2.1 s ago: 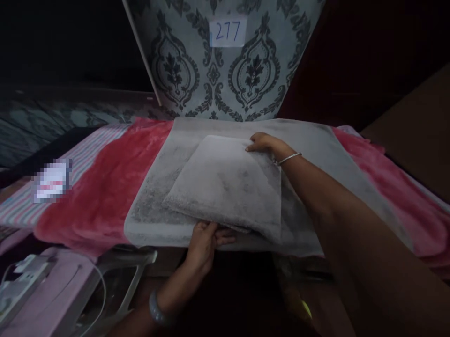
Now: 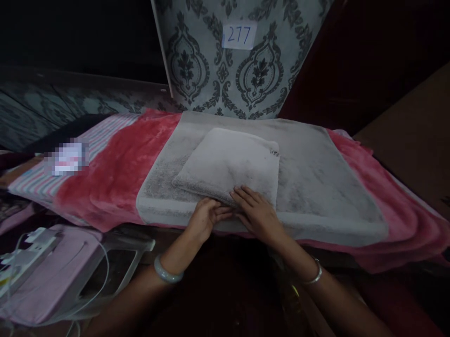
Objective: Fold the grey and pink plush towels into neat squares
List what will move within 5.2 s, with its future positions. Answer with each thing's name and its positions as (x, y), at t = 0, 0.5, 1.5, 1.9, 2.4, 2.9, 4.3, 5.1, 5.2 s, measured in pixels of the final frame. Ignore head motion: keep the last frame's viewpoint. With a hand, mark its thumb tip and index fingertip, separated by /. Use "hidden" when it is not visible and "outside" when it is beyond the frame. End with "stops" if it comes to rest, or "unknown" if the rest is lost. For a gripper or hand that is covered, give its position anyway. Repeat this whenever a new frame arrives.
folded grey plush towel: (233, 168) (232, 164) (232, 164) (228, 168) (216, 182) (214, 181) (220, 173) (223, 168) (223, 168)
left hand: (222, 202)/(220, 202) (206, 195)/(204, 195) (225, 188)/(231, 185) (211, 188)/(224, 187) (188, 205)/(174, 198) (189, 190)/(187, 190) (188, 153)/(181, 147) (192, 171)/(185, 153) (192, 174)/(189, 157)
right hand: (239, 210)/(228, 193) (239, 203)/(226, 188) (238, 194)/(231, 187) (258, 177)/(254, 170) (250, 146)/(251, 144) (240, 144)/(242, 146) (248, 152)/(253, 142) (243, 177)/(247, 163) (244, 181)/(248, 166)

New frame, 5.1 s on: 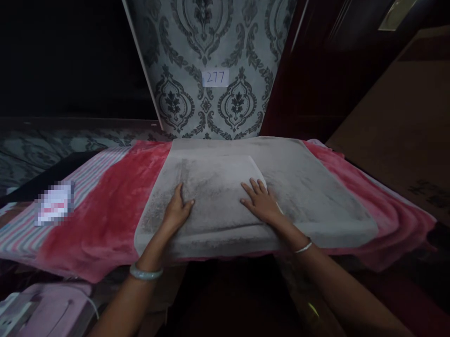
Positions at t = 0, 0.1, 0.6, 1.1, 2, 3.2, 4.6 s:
left hand: (191, 197)/(182, 181) (191, 201)/(186, 185) (205, 182)/(198, 170) (211, 186)/(204, 175) (215, 219)/(213, 197) (190, 178)/(187, 179) (202, 201)/(194, 192)
right hand: (240, 197)/(242, 182) (242, 200)/(243, 185) (215, 173)/(215, 163) (237, 163)/(240, 156) (236, 202)/(235, 187) (251, 172)/(253, 176) (231, 158)/(232, 152)

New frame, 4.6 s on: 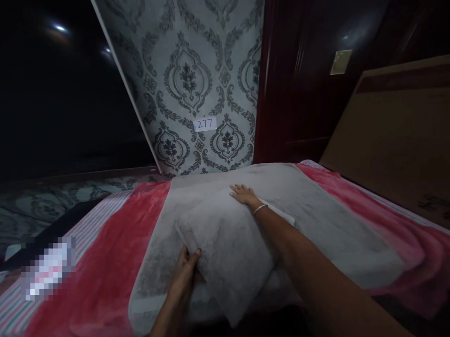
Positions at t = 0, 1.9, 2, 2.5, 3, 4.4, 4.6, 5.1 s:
left hand: (203, 250)/(195, 237) (187, 226)/(174, 218) (184, 225)/(174, 216) (201, 234)/(191, 220) (200, 237)/(191, 222) (230, 251)/(222, 229) (230, 251)/(222, 229) (213, 273)/(219, 253)
right hand: (230, 193)/(231, 186) (211, 282)/(203, 255) (210, 282)/(203, 256) (210, 225)/(200, 215) (235, 196)/(233, 189) (251, 257)/(245, 236) (283, 249)/(278, 230) (269, 296)/(248, 262)

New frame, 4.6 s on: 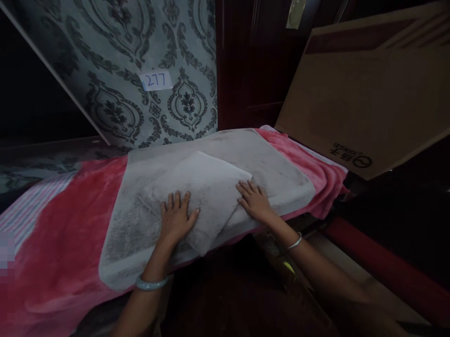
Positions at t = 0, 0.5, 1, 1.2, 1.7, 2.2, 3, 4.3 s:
folded grey plush towel: (200, 194) (200, 194) (200, 194) (198, 193) (199, 195) (200, 201) (166, 147) (182, 195)
left hand: (195, 209)/(187, 194) (180, 229)/(185, 214) (147, 233)/(155, 223) (157, 237)/(167, 229) (172, 208)/(170, 205) (162, 217)/(165, 213) (104, 135)/(105, 117) (199, 215)/(194, 199)
right hand: (239, 199)/(236, 186) (228, 233)/(211, 214) (218, 235)/(200, 223) (217, 231)/(200, 218) (229, 226)/(228, 235) (219, 221)/(219, 218) (204, 141)/(193, 132) (186, 189)/(178, 181)

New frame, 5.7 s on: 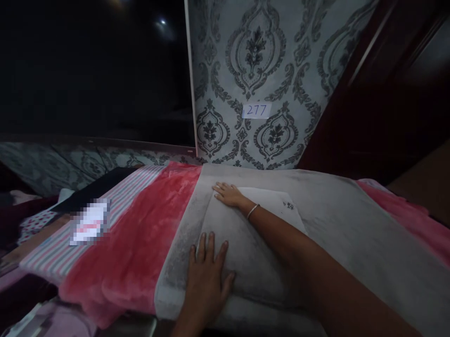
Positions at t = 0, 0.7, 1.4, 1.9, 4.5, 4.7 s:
folded grey plush towel: (252, 239) (252, 239) (252, 239) (262, 235) hidden hidden
left hand: (226, 271)/(228, 244) (240, 268)/(243, 243) (261, 292)/(271, 268) (265, 286)/(274, 271) unknown
right hand: (216, 197)/(213, 188) (258, 242)/(249, 221) (326, 267)/(327, 242) (314, 291)/(301, 280) unknown

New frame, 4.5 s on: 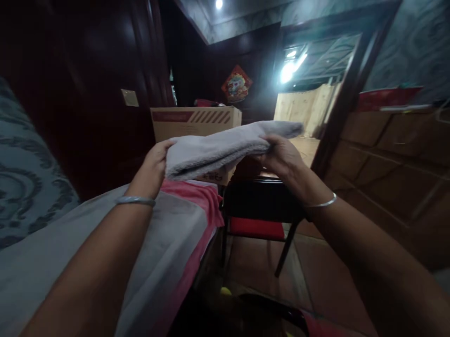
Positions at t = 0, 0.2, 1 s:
folded grey plush towel: (225, 150) (266, 186) (267, 192)
left hand: (191, 144)/(195, 143) (231, 173)/(228, 173) (239, 174)/(235, 176)
right hand: (256, 141)/(254, 131) (290, 199)/(293, 187) (304, 188)/(304, 190)

